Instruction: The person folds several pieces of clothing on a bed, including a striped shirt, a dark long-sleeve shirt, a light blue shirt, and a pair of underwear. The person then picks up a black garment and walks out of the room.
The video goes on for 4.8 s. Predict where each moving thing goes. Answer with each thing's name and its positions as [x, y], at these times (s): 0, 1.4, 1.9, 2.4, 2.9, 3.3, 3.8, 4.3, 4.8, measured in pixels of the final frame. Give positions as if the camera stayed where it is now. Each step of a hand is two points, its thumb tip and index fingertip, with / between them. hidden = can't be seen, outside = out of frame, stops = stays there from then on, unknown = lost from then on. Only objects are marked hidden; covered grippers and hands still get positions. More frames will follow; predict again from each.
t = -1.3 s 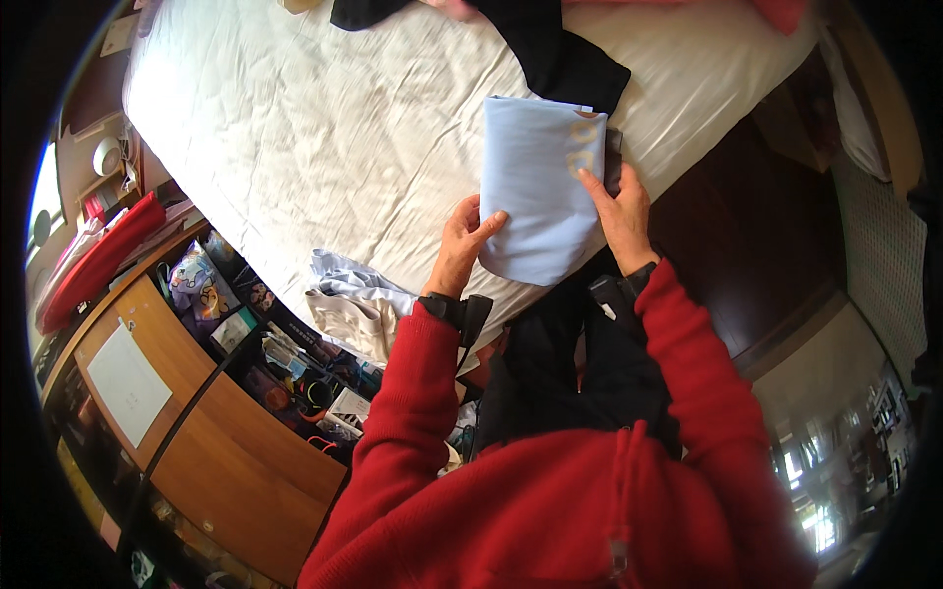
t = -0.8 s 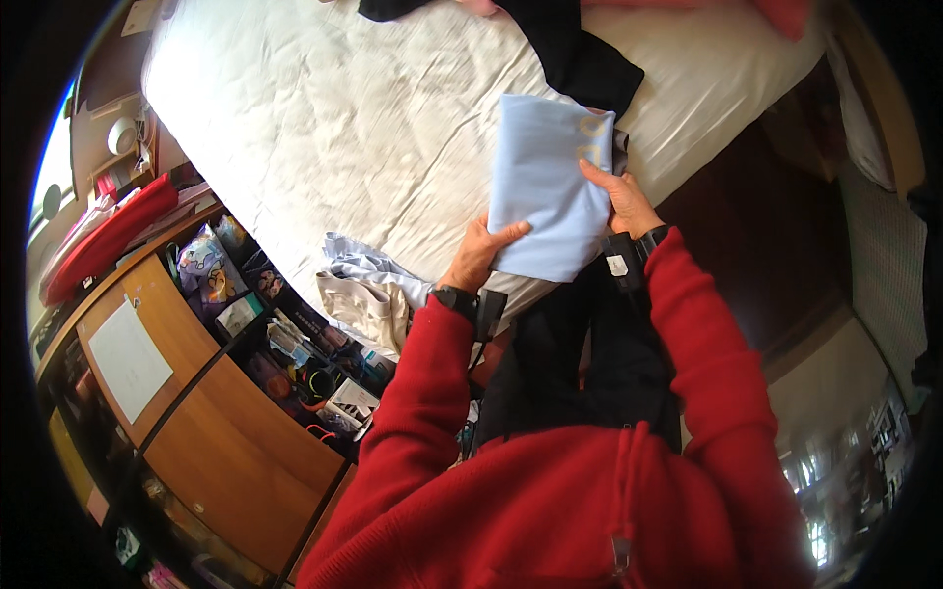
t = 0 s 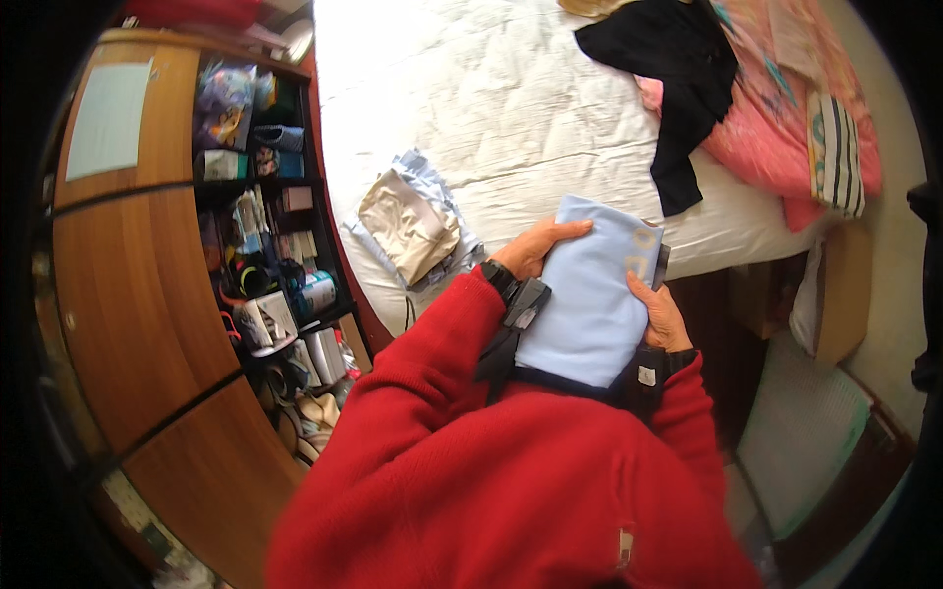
folded light blue shirt (stacked with a dark shirt): [592, 292] [651, 242] [814, 215] [837, 157] [841, 158] [862, 156] [840, 157] stops
pale yellow underwear: [589, 6] [589, 6] [589, 6] [589, 6] [589, 6] [589, 6] [589, 6] outside [664, 13]
left hand: [588, 224]/[596, 232] [608, 276]/[611, 271] [754, 234]/[744, 233] [700, 215]/[691, 223] [703, 190]/[695, 200] [711, 150]/[703, 159] [688, 88]/[678, 80] [622, 13]/[619, 3] [649, 36]/[650, 48]
right hand: [628, 273]/[620, 264] [681, 249]/[652, 240] [820, 230]/[801, 218] [842, 169]/[835, 170] [847, 172]/[837, 170] [865, 174]/[855, 172] [851, 183]/[847, 180] [866, 242]/[858, 238] [801, 254]/[794, 253]

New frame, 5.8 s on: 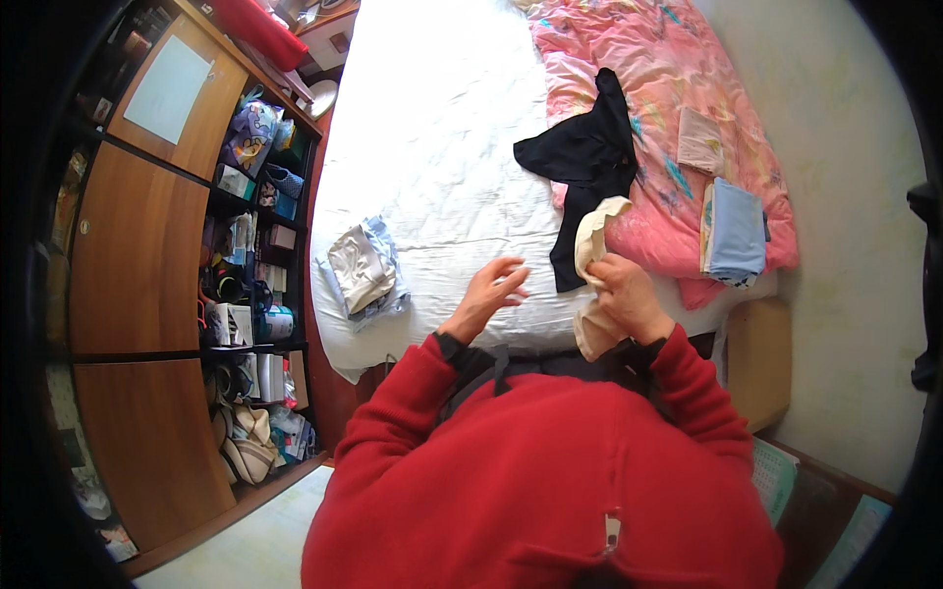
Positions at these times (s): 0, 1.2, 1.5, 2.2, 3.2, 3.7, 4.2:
pale yellow underwear: [597, 272] [611, 276] [621, 278] [606, 224] [639, 200] [610, 284] [644, 188]
left hand: [523, 272]/[524, 264] [565, 248]/[572, 205] [601, 259]/[614, 211] [563, 165]/[614, 178] [543, 86]/[546, 84] [502, 205]/[509, 205] [538, 139]/[533, 137]
right hand: [601, 284]/[592, 273] [654, 276]/[633, 266] [670, 292]/[647, 283] [631, 258]/[589, 259] [720, 276]/[729, 261] [694, 265]/[702, 262] [743, 241]/[749, 235]

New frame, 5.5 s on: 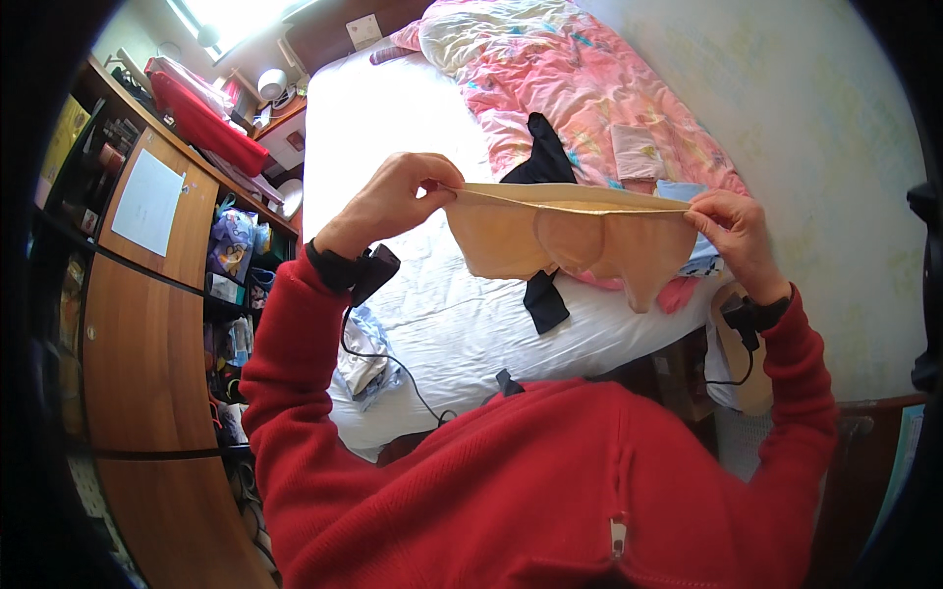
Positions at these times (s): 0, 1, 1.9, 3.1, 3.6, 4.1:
pale yellow underwear: [569, 236] [555, 252] [562, 281] [484, 268] [458, 289] [495, 351]
left hand: [450, 198]/[454, 194] [459, 181]/[475, 184] [556, 279]/[555, 270] [437, 258]/[438, 252] [435, 329]/[435, 316] [476, 394]/[480, 379]
right hand: [691, 217]/[691, 212] [674, 201]/[669, 203] [614, 288]/[591, 262] [515, 238]/[510, 239] [498, 301]/[486, 292] [532, 367]/[519, 361]

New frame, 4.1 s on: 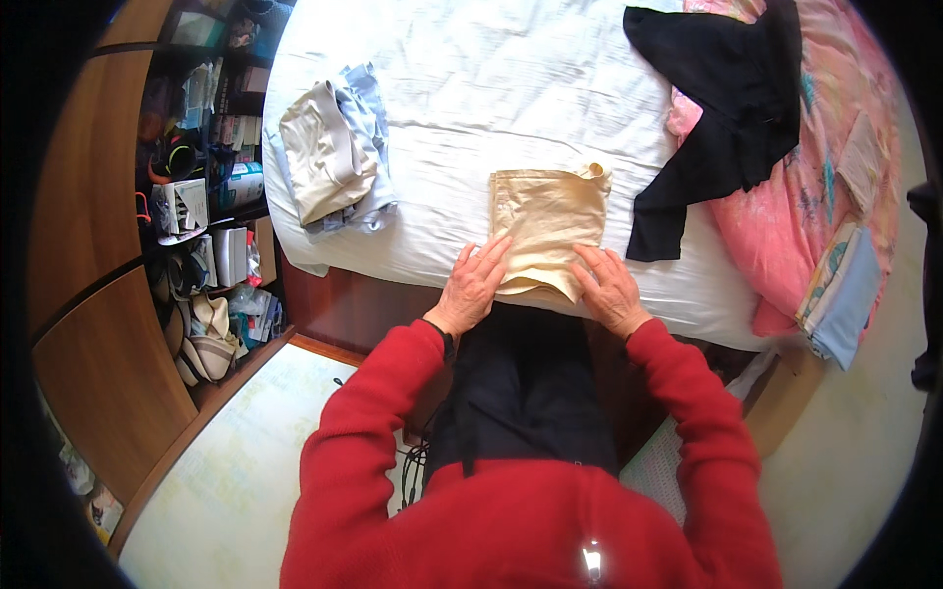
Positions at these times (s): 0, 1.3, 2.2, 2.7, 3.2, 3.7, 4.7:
pale yellow underwear: [547, 231] [547, 214] [762, 340] [860, 309] stops
black long-sleeve garment: [729, 96] [729, 96] [729, 96] [729, 96] [729, 96] [729, 96] [801, 143]
left hand: [489, 281]/[506, 264] [487, 198]/[482, 212] [687, 217]/[695, 226] [717, 247]/[719, 255] [685, 232]/[688, 241] [699, 169]/[696, 166] [798, 110]/[791, 130]
right hand: [585, 285]/[573, 268] [586, 210]/[586, 211] [749, 367]/[756, 336] [840, 335]/[840, 327] [846, 368]/[837, 370] [827, 295]/[846, 277] [822, 318]/[841, 294]

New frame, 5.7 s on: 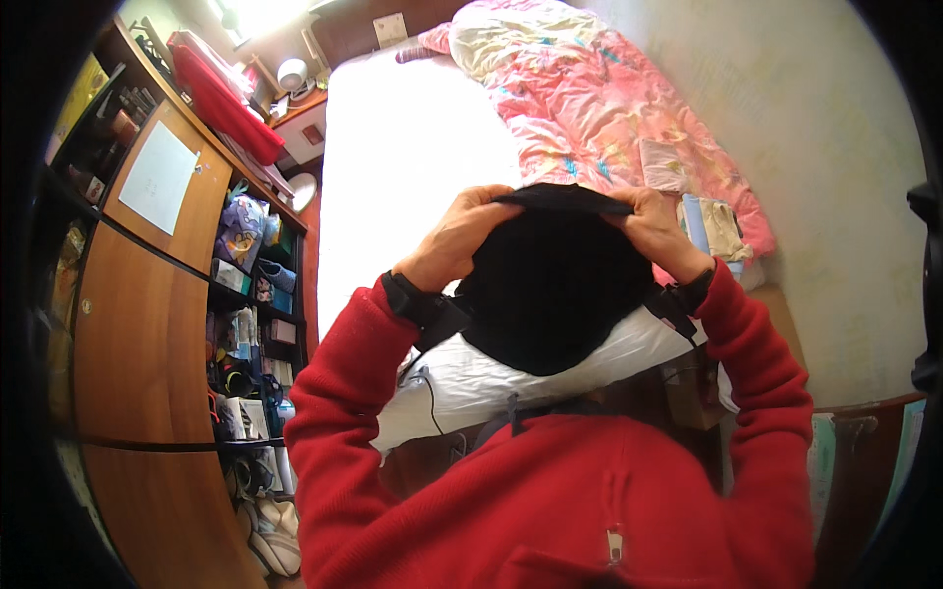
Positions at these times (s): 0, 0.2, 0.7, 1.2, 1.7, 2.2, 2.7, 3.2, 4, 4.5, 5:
black long-sleeve garment: [554, 280] [546, 283] [572, 264] [580, 264] [638, 272] [651, 301] [660, 324] [657, 332] [680, 409] [684, 567] outside
left hand: [523, 210]/[525, 215] [492, 223]/[487, 205] [548, 201]/[530, 186] [585, 186]/[579, 194] [679, 315]/[693, 295] [635, 271]/[640, 253] [643, 292]/[652, 272] [661, 337]/[670, 325] [699, 397]/[711, 383] [721, 561]/[722, 562] outside
right hand: [601, 209]/[590, 207] [612, 191]/[589, 192] [663, 152]/[644, 155] [655, 209]/[652, 197] [601, 241]/[584, 217] [627, 272]/[624, 253] [665, 296]/[650, 275] [659, 307]/[641, 289] [697, 398]/[692, 385] [701, 551]/[708, 539] outside

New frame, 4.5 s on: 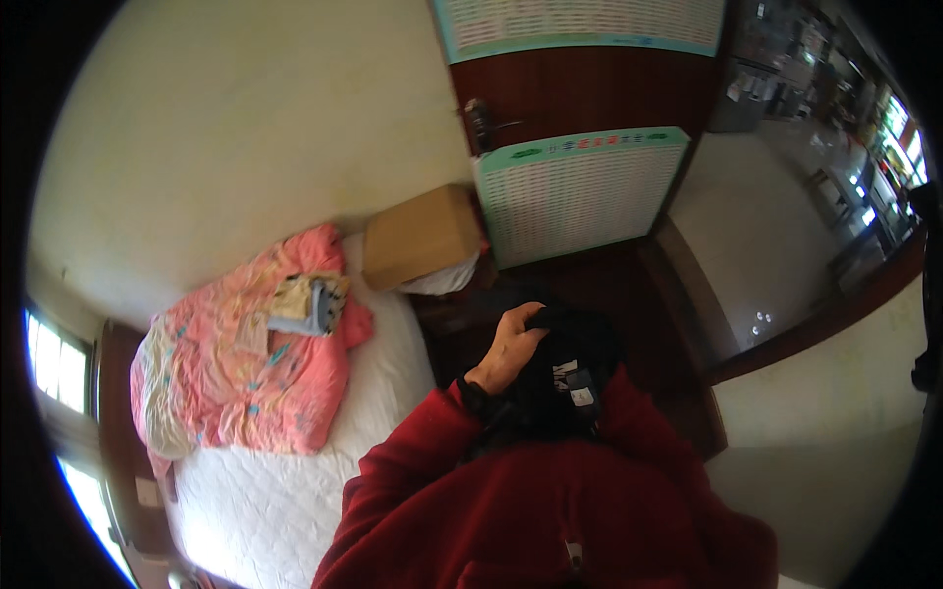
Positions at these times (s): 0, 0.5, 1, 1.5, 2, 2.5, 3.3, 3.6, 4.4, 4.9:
black long-sleeve garment: [567, 365] [727, 311] [769, 273] [793, 221] [812, 187] [763, 125] hidden hidden [856, 280] [872, 301]
left hand: [554, 328]/[562, 320] [740, 309]/[744, 307] [762, 242]/[783, 227] [790, 195]/[799, 193] [801, 168]/[804, 173] [745, 128]/[747, 131] [775, 149]/[767, 148] [809, 194]/[801, 194] [854, 296]/[846, 301] [875, 314]/[870, 313]
right hand: [561, 337]/[549, 330] [728, 299]/[720, 288] [765, 273]/[760, 263] [783, 206]/[779, 199] [808, 171]/[804, 165] [765, 101]/[758, 94] [783, 116]/[779, 115] [811, 151]/[809, 153] [823, 159]/[821, 160] [815, 137]/[808, 136]

